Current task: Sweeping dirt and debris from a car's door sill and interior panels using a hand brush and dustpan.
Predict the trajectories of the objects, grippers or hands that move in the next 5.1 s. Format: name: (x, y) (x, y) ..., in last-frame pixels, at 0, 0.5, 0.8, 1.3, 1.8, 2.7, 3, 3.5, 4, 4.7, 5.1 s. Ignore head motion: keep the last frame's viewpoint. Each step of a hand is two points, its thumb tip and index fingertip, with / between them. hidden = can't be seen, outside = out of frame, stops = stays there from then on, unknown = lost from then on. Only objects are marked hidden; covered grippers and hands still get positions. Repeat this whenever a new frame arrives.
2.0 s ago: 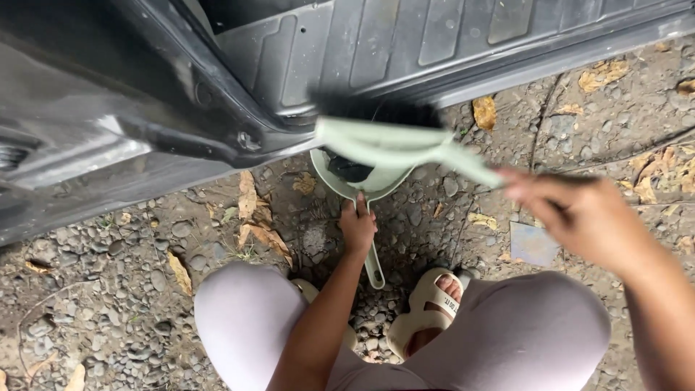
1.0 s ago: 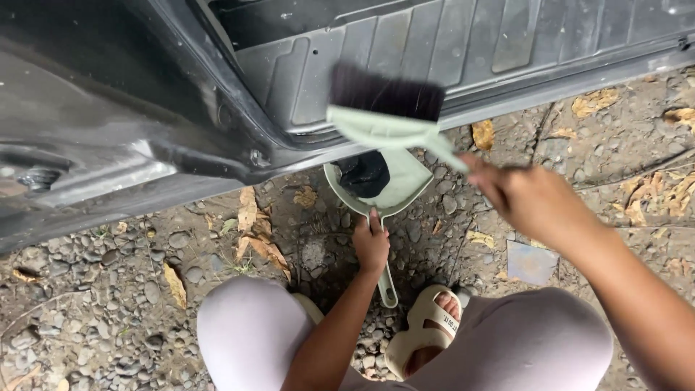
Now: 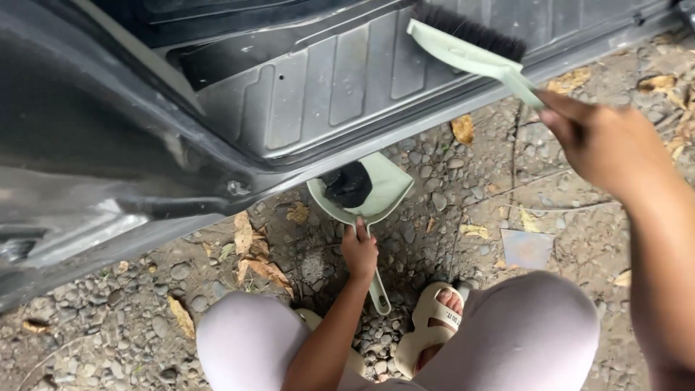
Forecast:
pale green hand brush with black bristles: (472, 52) (448, 113) (490, 84) (641, 13) outside (450, 104) (671, 1) (512, 57) outside outside outside
pale green dustpan: (361, 192) (380, 186) (386, 181) (398, 175) (405, 167) (414, 169) (417, 162) (414, 162) (420, 160) (425, 158) (425, 158)
left hand: (360, 221)/(370, 233) (377, 216)/(385, 225) (382, 209)/(391, 215) (395, 201)/(401, 218) (404, 191)/(412, 207) (416, 177)/(423, 189) (405, 183)/(411, 196) (407, 190)/(404, 191) (412, 188)/(419, 195) (413, 183)/(421, 193) (415, 183)/(424, 191)
right hand: (545, 116)/(539, 89) (569, 188)/(546, 174) (569, 143)/(562, 122) (693, 85)/(684, 63) (666, 55)/(650, 53) (552, 182)/(530, 148) outside (582, 157)/(582, 159) outside outside/(687, 85) (624, 69)/(613, 69)

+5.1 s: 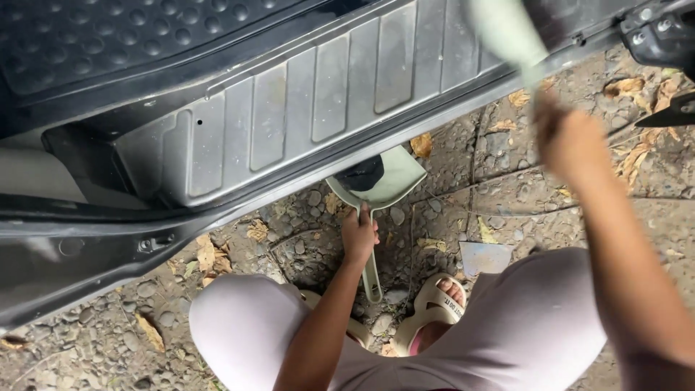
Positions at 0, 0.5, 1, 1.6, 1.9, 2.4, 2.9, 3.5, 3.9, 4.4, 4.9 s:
pale green hand brush with black bristles: (513, 33) (335, 114) (317, 144) (480, 170) (584, 88) (415, 170) (350, 178) (269, 210) (272, 202) (254, 218) (272, 269)
pale green dustpan: (375, 180) (343, 191) (317, 197) (352, 186) (357, 182) (362, 189) (351, 198) (315, 208) (286, 216) (282, 220) (285, 206)
left hand: (364, 206)/(374, 214) (339, 213)/(347, 227) (314, 214)/(325, 227) (350, 209)/(359, 215) (358, 206)/(366, 216) (362, 204)/(371, 211) (349, 213)/(357, 223) (318, 229)/(331, 234) (290, 238)/(306, 243) (288, 235)/(304, 241) (299, 232)/(309, 234)
right hand: (548, 110)/(542, 106) (433, 171)/(412, 141) (434, 208)/(410, 176) (568, 253)/(556, 223) (624, 168)/(626, 144) (511, 214)/(495, 186) (438, 214)/(431, 204) (342, 243)/(344, 230) (348, 232)/(340, 212) (337, 241)/(323, 226) (359, 284)/(339, 265)

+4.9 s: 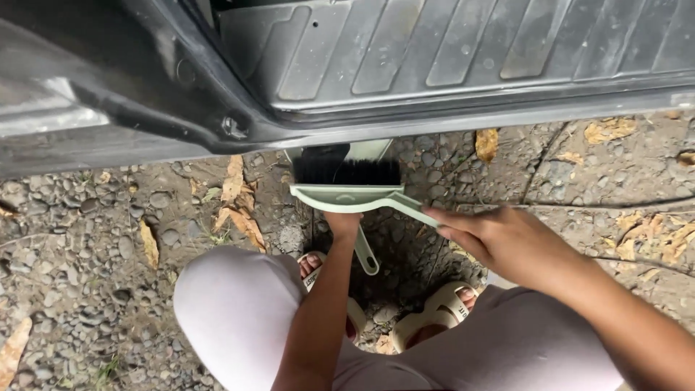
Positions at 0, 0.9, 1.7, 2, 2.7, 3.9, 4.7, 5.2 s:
pale green hand brush with black bristles: (351, 192) (479, 72) (286, 46) (327, 84) (337, 66) (346, 139) (432, 140) (493, 128)
pale green dustpan: (341, 155) (400, 166) (364, 165) (364, 165) (365, 164) (346, 175) (373, 175) (398, 169)
left hand: (346, 186)/(355, 193) (395, 195)/(402, 210) (367, 192)/(375, 206) (368, 189)/(376, 204) (367, 190)/(381, 202) (358, 192)/(369, 202) (389, 206)/(396, 208) (405, 202)/(414, 211)
right hand: (446, 234)/(424, 211) (599, 181)/(575, 172) (358, 82)/(348, 64) (404, 99)/(390, 86) (410, 122)/(401, 122) (433, 184)/(457, 211) (546, 218)/(511, 181) (588, 216)/(558, 173)

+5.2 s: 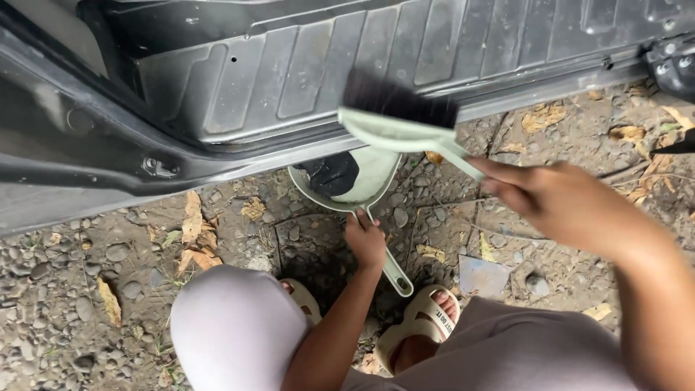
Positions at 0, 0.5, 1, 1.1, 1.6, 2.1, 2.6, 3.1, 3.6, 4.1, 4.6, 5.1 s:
pale green hand brush with black bristles: (402, 126) (384, 104) (519, 42) (452, 73) (607, 65) (464, 73) (518, 49) (383, 69) (392, 67) (488, 53) (387, 114) (423, 109)
pale green dustpan: (347, 180) (348, 178) (368, 172) (373, 169) (387, 169) (402, 169) (380, 169) (369, 169) (369, 169) (362, 172) stops
left hand: (360, 211)/(370, 219) (361, 208)/(370, 215) (372, 206)/(381, 214) (376, 203)/(384, 211) (385, 205)/(392, 216) (394, 202)/(400, 216) (377, 203)/(386, 212) (369, 201)/(378, 214) (370, 202)/(377, 211) (365, 204)/(373, 214) (365, 205)/(373, 217) (368, 210)/(374, 214)
right hand: (497, 193)/(467, 158) (466, 173)/(450, 169) (568, 122)/(560, 133) (508, 158)/(503, 165) (652, 127)/(641, 121) (523, 159)/(509, 163) (568, 130)/(548, 120) (456, 128)/(435, 109) (466, 133)/(452, 136) (545, 129)/(533, 97) (507, 193)/(482, 180) (536, 192)/(515, 164)

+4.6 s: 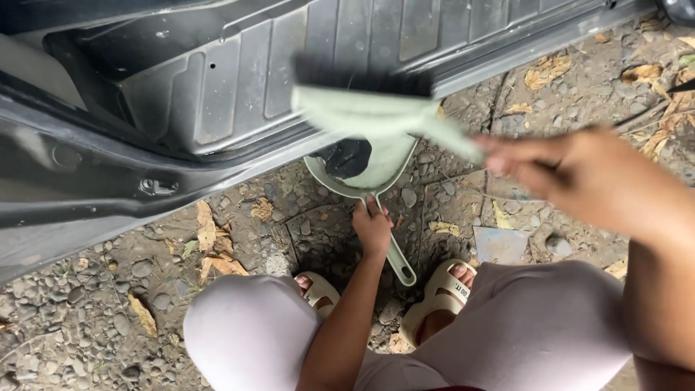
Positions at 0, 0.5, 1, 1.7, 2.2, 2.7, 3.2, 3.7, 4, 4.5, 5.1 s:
pale green hand brush with black bristles: (371, 109) (409, 96) (403, 70) (400, 47) (431, 69) (397, 122) (546, 20) (634, 31) (373, 143) (348, 131) (346, 56)
pale green dustpan: (362, 165) (367, 165) (339, 178) (344, 174) (340, 173) (356, 172) (380, 160) (391, 156) (373, 183) (345, 175) (361, 171)
left hand: (370, 196)/(380, 206) (374, 200)/(381, 202) (369, 211)/(367, 204) (384, 206)/(378, 201) (381, 207)/(373, 202) (394, 203)/(385, 195) (408, 202)/(405, 197) (407, 200)/(405, 194) (391, 206)/(389, 202) (375, 210)/(379, 207) (388, 213)/(383, 208)
right hand: (507, 174)/(479, 163) (539, 168)/(513, 140) (519, 149)/(501, 116) (508, 109)/(491, 86) (557, 145)/(535, 125) (513, 194)/(483, 168) (606, 113)/(590, 122) (652, 72)/(629, 71) (482, 201)/(459, 177) (448, 182)/(427, 157) (439, 137)/(425, 119)

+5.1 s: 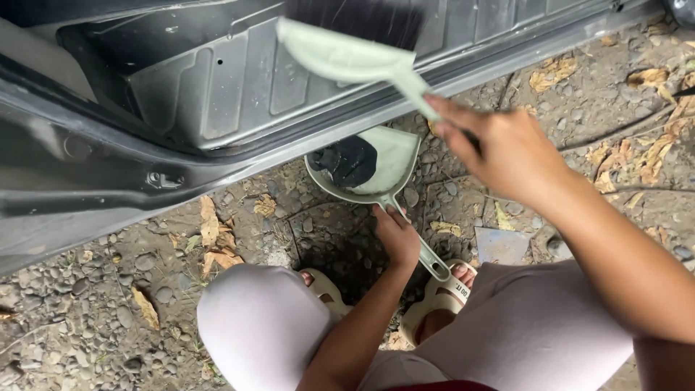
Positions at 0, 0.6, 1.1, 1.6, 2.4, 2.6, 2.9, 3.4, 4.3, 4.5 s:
pale green hand brush with black bristles: (353, 50) (373, 62) (325, 81) (318, 83) (312, 137) (327, 110) (318, 152) (339, 106) (307, 166) (303, 169)
pale green dustpan: (364, 167) (367, 166) (361, 165) (366, 165) (358, 169) (352, 166) (355, 175) (349, 166) (358, 180) (358, 181)
left hand: (390, 209)/(385, 204) (392, 207)/(390, 203) (388, 206)/(392, 206) (389, 207)/(389, 203) (381, 202)/(373, 198) (378, 204)/(368, 200) (378, 203)/(366, 199) (375, 203)/(365, 199) (372, 201)/(361, 198) (374, 200)/(372, 198)
right hand: (442, 132)/(429, 114) (442, 137)/(433, 124) (406, 136)/(393, 117) (423, 147)/(403, 127) (418, 179)/(395, 163) (439, 163)/(417, 144) (432, 188)/(412, 175) (425, 166)/(408, 148) (418, 198)/(400, 183) (426, 202)/(402, 183)

